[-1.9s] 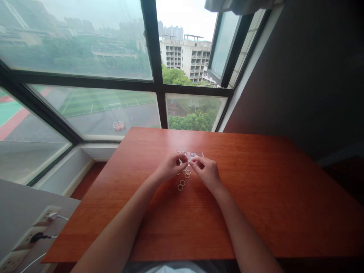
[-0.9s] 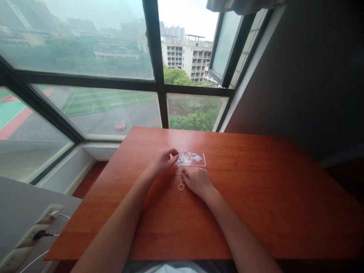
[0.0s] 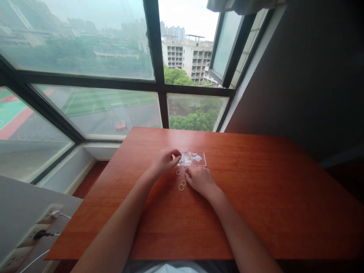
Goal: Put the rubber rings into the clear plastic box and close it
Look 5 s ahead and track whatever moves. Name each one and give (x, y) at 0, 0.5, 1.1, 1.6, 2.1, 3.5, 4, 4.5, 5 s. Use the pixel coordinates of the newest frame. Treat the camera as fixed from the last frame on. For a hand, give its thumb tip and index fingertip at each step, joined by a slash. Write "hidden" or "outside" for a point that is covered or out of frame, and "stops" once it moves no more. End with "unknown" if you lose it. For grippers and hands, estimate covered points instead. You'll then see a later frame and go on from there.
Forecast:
left hand: (179, 158)/(180, 159) (190, 162)/(189, 165) (179, 156)/(179, 157) (179, 156)/(180, 157) (181, 158)/(182, 159) (183, 160)/(184, 162) stops
right hand: (187, 173)/(187, 174) (191, 167)/(190, 167) (190, 166)/(189, 166) (188, 172)/(189, 173) (188, 171)/(188, 172) (190, 170)/(189, 170) (188, 171)/(190, 172) (189, 173)/(190, 174) (190, 174)/(191, 177)

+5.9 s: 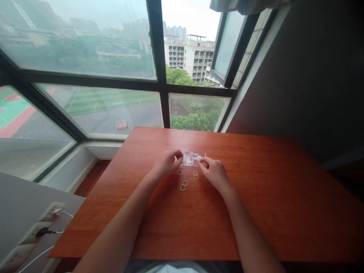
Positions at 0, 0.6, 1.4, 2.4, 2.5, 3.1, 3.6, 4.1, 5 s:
pale yellow rubber ring: (196, 177) (196, 177) (192, 178) (192, 178) (192, 178) (192, 178) (192, 178) (194, 164) (191, 160)
pale yellow rubber ring: (195, 174) (195, 175) (193, 175) (194, 163) (193, 162) hidden hidden hidden hidden
left hand: (181, 159)/(182, 161) (180, 158)/(181, 159) (182, 160)/(183, 161) (192, 165)/(192, 167) (190, 163)/(190, 165) (184, 158)/(185, 159) (182, 157)/(183, 158) (189, 163)/(190, 164) (188, 162)/(189, 163)
right hand: (201, 164)/(199, 164) (196, 174)/(197, 175) (193, 176)/(194, 178) (195, 164)/(196, 165) (197, 163)/(197, 164) (197, 169)/(196, 170) (196, 177)/(194, 178) (197, 166)/(196, 165) (197, 164)/(195, 163)

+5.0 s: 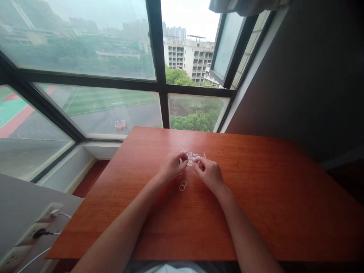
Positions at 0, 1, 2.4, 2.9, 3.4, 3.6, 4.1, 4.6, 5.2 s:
pale yellow rubber ring: (182, 188) (182, 188) (182, 188) (182, 188) (182, 188) (182, 188) (184, 184) (184, 185) (187, 179)
pale yellow rubber ring: (184, 184) (184, 184) (184, 184) (184, 184) (184, 184) (184, 183) (186, 179) (185, 181) (193, 165)
pale yellow rubber ring: (180, 174) (190, 175) (193, 163) (190, 160) hidden hidden hidden hidden hidden
left hand: (187, 162)/(188, 163) (180, 156)/(181, 157) (193, 165)/(193, 166) (186, 160)/(188, 161) (181, 156)/(183, 156) (181, 156)/(183, 156) (181, 157)/(183, 157) (181, 158)/(183, 157) (190, 162)/(191, 163)
right hand: (196, 165)/(194, 163) (191, 176)/(192, 178) (195, 165)/(195, 165) (196, 165)/(195, 164) (192, 170)/(190, 170) (187, 181)/(185, 180) (188, 180)/(185, 180) (186, 182)/(186, 184) (195, 166)/(195, 166)

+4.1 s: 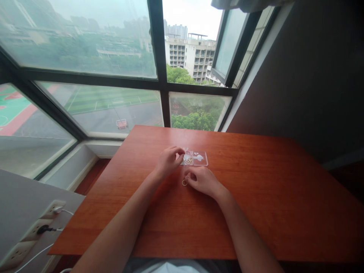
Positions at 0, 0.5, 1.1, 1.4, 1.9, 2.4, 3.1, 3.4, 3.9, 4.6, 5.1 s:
pale yellow rubber ring: (185, 183) (185, 183) (188, 178) (188, 178) (188, 178) (188, 178) (189, 179) (189, 179) (191, 173) (195, 166) (198, 171)
pale yellow rubber ring: (187, 178) (186, 180) (194, 164) (194, 162) (190, 158) hidden hidden hidden hidden hidden hidden
left hand: (182, 156)/(184, 156) (182, 156)/(184, 156) (191, 161)/(192, 162) (195, 164)/(195, 166) (186, 158)/(187, 158) (183, 157)/(185, 157) (183, 158)/(187, 158) (184, 159)/(187, 159) (185, 160)/(188, 160) (193, 164)/(193, 166) (188, 160)/(189, 162)
right hand: (189, 178)/(186, 179) (187, 181)/(187, 182) (196, 165)/(196, 165) (197, 163)/(197, 163) (196, 165)/(195, 165) (191, 176)/(190, 177) (193, 174)/(193, 175) (191, 177)/(191, 178) (192, 173)/(192, 173) (198, 165)/(197, 164) (199, 171)/(199, 173)

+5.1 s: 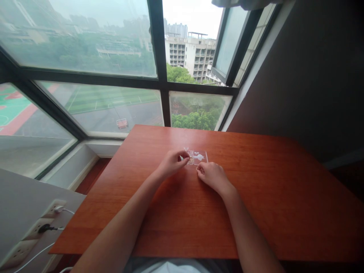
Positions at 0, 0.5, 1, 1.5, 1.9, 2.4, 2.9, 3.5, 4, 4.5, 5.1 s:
pale yellow rubber ring: (198, 171) (193, 162) (192, 158) hidden hidden hidden hidden hidden hidden hidden hidden
left hand: (189, 159)/(189, 161) (192, 162)/(193, 164) (187, 158)/(188, 158) (187, 158)/(189, 158) (184, 154)/(184, 152) (186, 163)/(183, 147) (186, 164)/(184, 151) stops
right hand: (200, 171)/(199, 172) (197, 165)/(195, 165) (199, 163)/(197, 160) (199, 163)/(197, 160) (203, 161)/(201, 157) (208, 162)/(209, 157) (206, 162)/(206, 159) (205, 161)/(206, 153) (200, 162)/(201, 150) (199, 163)/(197, 152) (195, 166)/(192, 156)

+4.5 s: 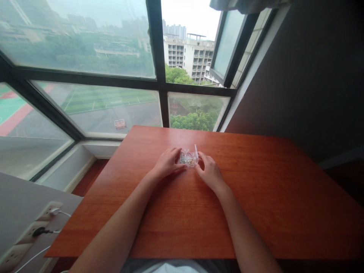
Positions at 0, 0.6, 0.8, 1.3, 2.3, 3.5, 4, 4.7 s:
clear plastic box with hinged lid: (189, 158) (188, 159) (189, 159) (190, 159) (191, 161) (193, 158) (212, 152) (222, 154)
left hand: (186, 167)/(183, 152) (187, 167)/(184, 150) (189, 168)/(186, 148) (190, 168)/(187, 153) (188, 172)/(189, 155) (189, 166)/(188, 154) (188, 163)/(188, 156) (187, 164)/(187, 158)
right hand: (197, 164)/(196, 153) (193, 166)/(190, 157) (193, 167)/(189, 159) (193, 166)/(189, 160) (192, 170)/(189, 160) (190, 167)/(197, 158) (208, 158)/(215, 155) (219, 159)/(224, 157)

